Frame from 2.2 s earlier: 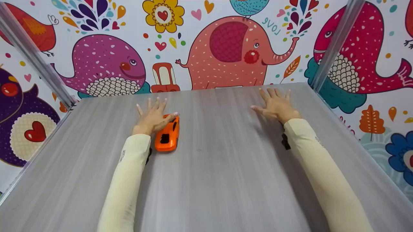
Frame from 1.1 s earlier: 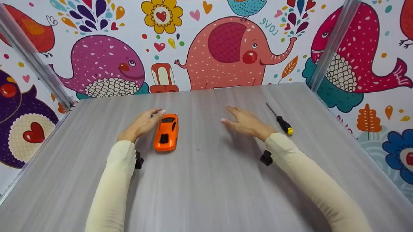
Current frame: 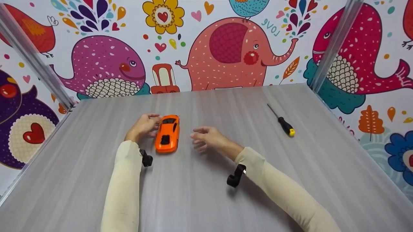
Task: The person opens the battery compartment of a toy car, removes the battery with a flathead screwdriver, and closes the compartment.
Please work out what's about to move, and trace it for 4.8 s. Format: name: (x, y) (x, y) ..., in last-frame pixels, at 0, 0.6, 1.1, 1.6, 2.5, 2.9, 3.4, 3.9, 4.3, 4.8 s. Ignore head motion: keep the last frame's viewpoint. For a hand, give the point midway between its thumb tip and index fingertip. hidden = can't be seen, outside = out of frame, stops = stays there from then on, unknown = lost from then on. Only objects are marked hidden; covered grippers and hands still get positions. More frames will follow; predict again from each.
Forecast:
orange toy car: (168, 134) (167, 134) (168, 134) (169, 136) (173, 131) (174, 129) (179, 125) (180, 125) (179, 126) (182, 124)
left hand: (160, 119) (164, 120) (165, 122) (165, 125) (165, 118) (166, 117) (169, 112) (171, 114) (171, 116) (174, 113)
right hand: (191, 136) (181, 141) (177, 143) (177, 144) (180, 139) (182, 137) (186, 133) (185, 133) (185, 134) (192, 128)

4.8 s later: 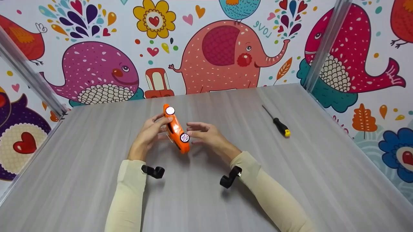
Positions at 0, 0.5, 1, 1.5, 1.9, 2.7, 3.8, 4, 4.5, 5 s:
orange toy car: (177, 129) (179, 127) (183, 128) (185, 128) (189, 126) (194, 120) (196, 120) (195, 121) (199, 122) (199, 121)
black battery cover: hidden hidden hidden hidden (191, 124) (194, 119) (196, 120) (195, 120) (199, 121) (199, 121)
left hand: (169, 118) (172, 116) (174, 117) (177, 118) (178, 117) (181, 117) (185, 121) (187, 122) (192, 125) (192, 124)
right hand: (187, 132) (193, 132) (191, 135) (193, 136) (197, 134) (203, 127) (205, 124) (206, 122) (209, 121) (209, 120)

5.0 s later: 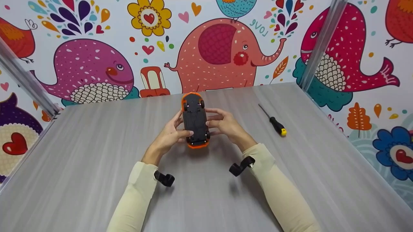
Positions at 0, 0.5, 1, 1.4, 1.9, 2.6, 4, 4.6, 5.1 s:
black battery cover: (196, 120) (194, 119) (197, 120) (197, 122) (198, 124) (198, 125) (198, 123) (201, 120) (207, 115)
right hand: (205, 119) (203, 116) (202, 120) (201, 122) (204, 125) (205, 126) (204, 122) (207, 117) (214, 111)

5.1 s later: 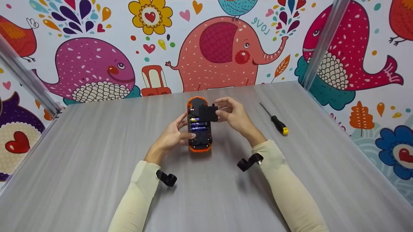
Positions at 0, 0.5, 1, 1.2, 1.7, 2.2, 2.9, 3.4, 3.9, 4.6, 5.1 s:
black battery cover: (208, 113) (226, 110) (234, 112) (237, 113) (240, 117) (240, 121) stops
right hand: (216, 110) (234, 107) (241, 109) (243, 111) (247, 115) (246, 119) (247, 121) (247, 120) (249, 114) (262, 113) (276, 114)

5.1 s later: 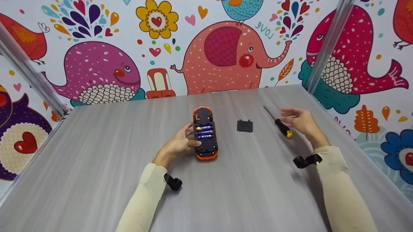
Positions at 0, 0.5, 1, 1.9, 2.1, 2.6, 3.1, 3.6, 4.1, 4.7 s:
black and yellow screwdriver: (279, 123) (279, 123) (279, 123) (279, 124) (280, 124) (279, 116) (278, 112) (271, 109) (267, 105) (252, 104)
right hand: (280, 117) (282, 123) (280, 127) (281, 132) (281, 131) (282, 124) (285, 114) (283, 105) (283, 98) (267, 95)

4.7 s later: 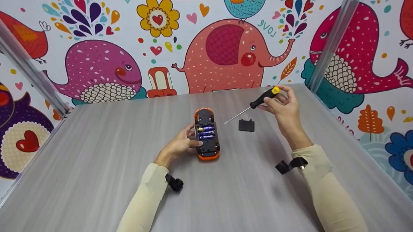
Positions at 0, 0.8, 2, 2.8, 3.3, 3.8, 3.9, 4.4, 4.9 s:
black and yellow screwdriver: (254, 104) (243, 106) (237, 110) (231, 112) (231, 112) (236, 112) (238, 112) (239, 112) (229, 114)
right hand: (269, 95) (255, 96) (247, 101) (240, 105) (240, 105) (248, 105) (251, 105) (252, 105) (237, 108)

